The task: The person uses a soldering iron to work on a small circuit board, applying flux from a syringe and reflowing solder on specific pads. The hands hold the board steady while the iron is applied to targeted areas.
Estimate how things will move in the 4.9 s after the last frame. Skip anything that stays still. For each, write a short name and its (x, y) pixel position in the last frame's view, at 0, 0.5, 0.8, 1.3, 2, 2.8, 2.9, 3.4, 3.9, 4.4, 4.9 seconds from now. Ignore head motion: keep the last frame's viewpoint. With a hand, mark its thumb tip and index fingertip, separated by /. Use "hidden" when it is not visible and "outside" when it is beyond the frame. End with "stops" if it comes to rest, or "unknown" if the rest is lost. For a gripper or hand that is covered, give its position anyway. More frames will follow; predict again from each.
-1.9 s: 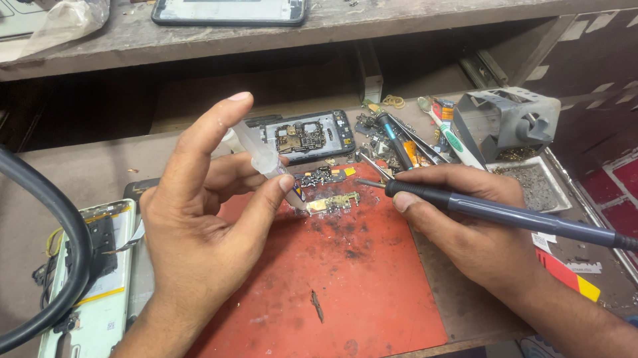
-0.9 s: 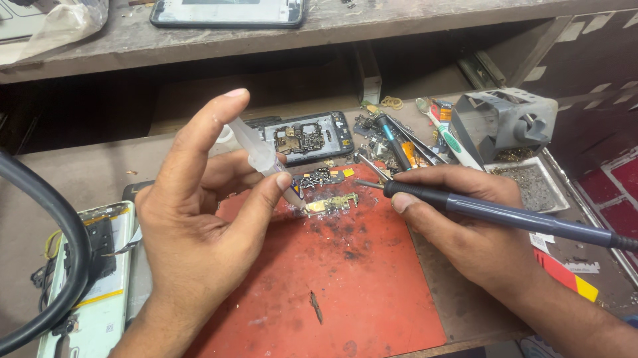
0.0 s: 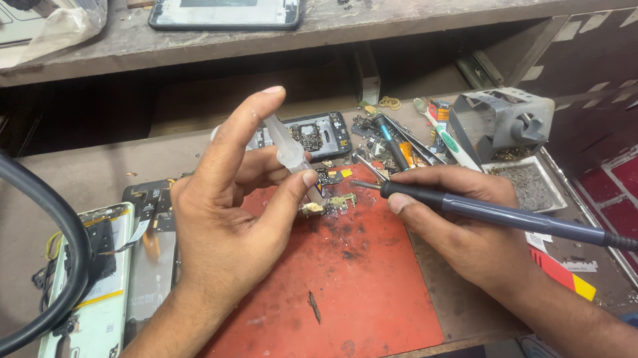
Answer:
flux syringe with purple label: (295, 161) (294, 159) (300, 163) (304, 164) (305, 168) (305, 165) (305, 166) (307, 164) (315, 167) (314, 166) (318, 164)
left hand: (303, 172)/(273, 95) (299, 174)/(267, 99) (306, 178)/(272, 105) (311, 178)/(281, 103) (316, 175)/(285, 95) (316, 173)/(285, 94) (316, 175)/(288, 95) (320, 165)/(290, 82) (321, 179)/(298, 100) (322, 172)/(298, 93) (325, 173)/(302, 92)

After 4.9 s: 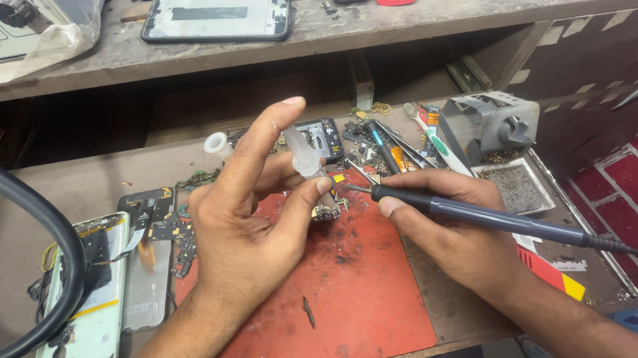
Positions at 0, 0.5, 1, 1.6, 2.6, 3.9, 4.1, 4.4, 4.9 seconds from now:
left hand: (317, 179)/(292, 101) (315, 166)/(280, 86) (312, 170)/(283, 99) (321, 166)/(295, 86) (320, 172)/(288, 96) (324, 175)/(299, 104) (330, 174)/(307, 94) (326, 179)/(303, 104) (325, 178)/(301, 107)

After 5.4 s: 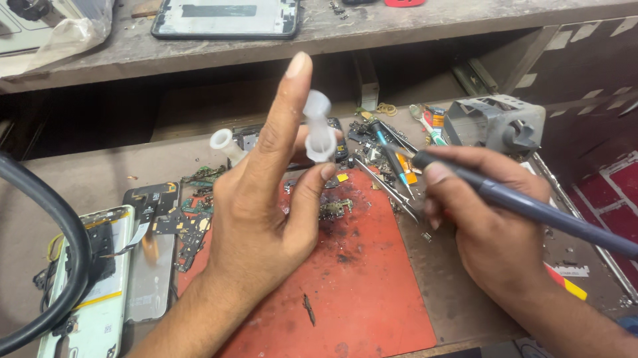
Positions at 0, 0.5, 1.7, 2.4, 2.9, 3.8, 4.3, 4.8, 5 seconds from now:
blue-grey soldering iron: (510, 198) (561, 180) (536, 180) (493, 214) (479, 236) (554, 186) (565, 186) (571, 187) (607, 185)
flux syringe with purple label: (320, 145) hidden (420, 189) (393, 168) (393, 168) (393, 168) (393, 168) (418, 198) (410, 162)
curved metal tweezers: (387, 189) (387, 189) (387, 189) (316, 193) (318, 206) (328, 185) (412, 228) (389, 213) (389, 213)
left hand: (320, 166)/(294, 67) (381, 160)/(415, 144) (388, 192)/(396, 195) (304, 199)/(309, 184) (305, 214)/(314, 198) (318, 196)/(329, 169) (394, 221)/(414, 220) (396, 182)/(426, 179) (365, 168)/(416, 140)
right hand: (436, 176)/(427, 157) (505, 139)/(495, 131) (474, 148)/(465, 133) (407, 201)/(401, 179) (397, 213)/(396, 188) (498, 149)/(482, 139) (502, 144)/(488, 137) (511, 146)/(499, 135) (555, 132)/(534, 129)

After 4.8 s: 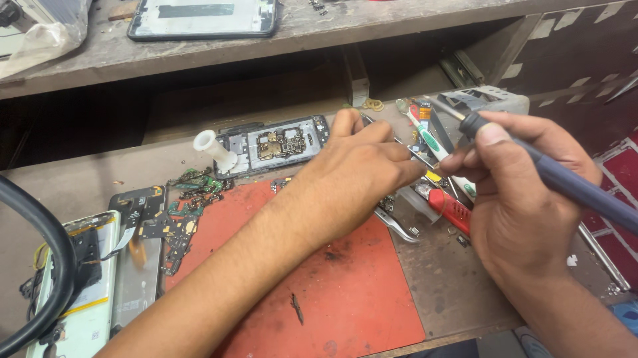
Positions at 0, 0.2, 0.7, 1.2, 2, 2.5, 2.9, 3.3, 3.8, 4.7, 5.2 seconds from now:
blue-grey soldering iron: (556, 176) (592, 173) (495, 188) (482, 195) (479, 197) (479, 197) (479, 196) (480, 196) (538, 179) (551, 176) (549, 177)
flux syringe with purple label: (407, 193) (395, 157) (273, 128) (283, 142) (295, 153) (293, 153) (290, 154) (289, 153) (332, 150) (393, 182) (397, 174)
left hand: (386, 177)/(415, 174) (353, 165)/(403, 134) (288, 141)/(232, 36) (301, 153)/(236, 64) (305, 163)/(263, 106) (302, 159)/(263, 100) (302, 161)/(263, 100) (298, 161)/(261, 100) (300, 169)/(320, 90) (370, 173)/(383, 169) (379, 169)/(385, 168)
right hand: (497, 137)/(485, 127) (540, 122)/(519, 120) (420, 171)/(409, 160) (404, 184)/(397, 172) (399, 188)/(393, 173) (399, 187)/(392, 175) (399, 187)/(393, 174) (399, 187)/(393, 172) (477, 135)/(467, 124) (493, 134)/(494, 110) (490, 133)/(488, 114)

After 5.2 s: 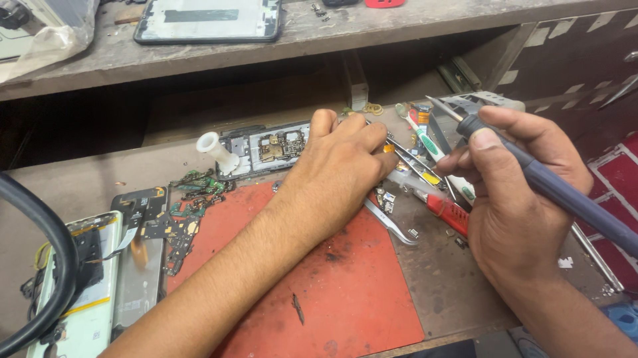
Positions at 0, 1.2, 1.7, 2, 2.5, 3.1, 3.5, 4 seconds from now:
blue-grey soldering iron: (544, 180) (534, 176) (490, 200) (469, 205) (452, 203) (449, 215) (445, 215) (444, 219)
flux syringe with purple label: (396, 176) (397, 158) stops
curved metal tweezers: (382, 216) (355, 165) (301, 211) (287, 187) (274, 198) (287, 210) stops
left hand: (378, 172)/(384, 171) (309, 172)/(329, 163) (298, 217)/(306, 203) (274, 195)/(290, 174) (263, 208)/(275, 191) (274, 220)/(288, 204) stops
right hand: (487, 137)/(485, 118) (474, 145)/(460, 131) (419, 179)/(412, 155) (393, 188)/(381, 168) (364, 208)/(359, 193) (361, 224)/(359, 209) (360, 223)/(358, 209) (359, 229)/(358, 215)

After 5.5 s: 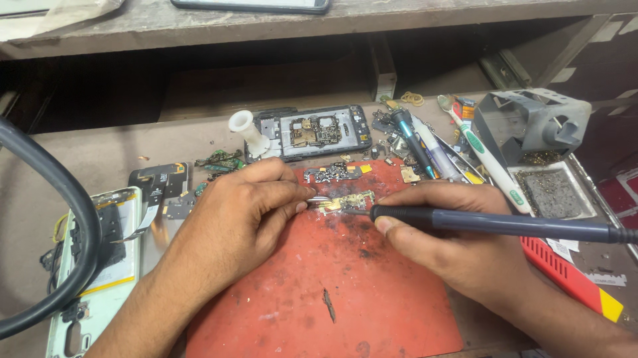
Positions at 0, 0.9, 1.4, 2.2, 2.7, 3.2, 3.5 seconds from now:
blue-grey soldering iron: (481, 223) (478, 224) (474, 227) (462, 228) (462, 227) (462, 225) (466, 224)
right hand: (386, 226)/(384, 211) (385, 228)/(383, 212) (383, 233)/(379, 213) (377, 234)/(370, 213) (374, 232)/(365, 212) (372, 231)/(365, 210) (378, 233)/(373, 215)

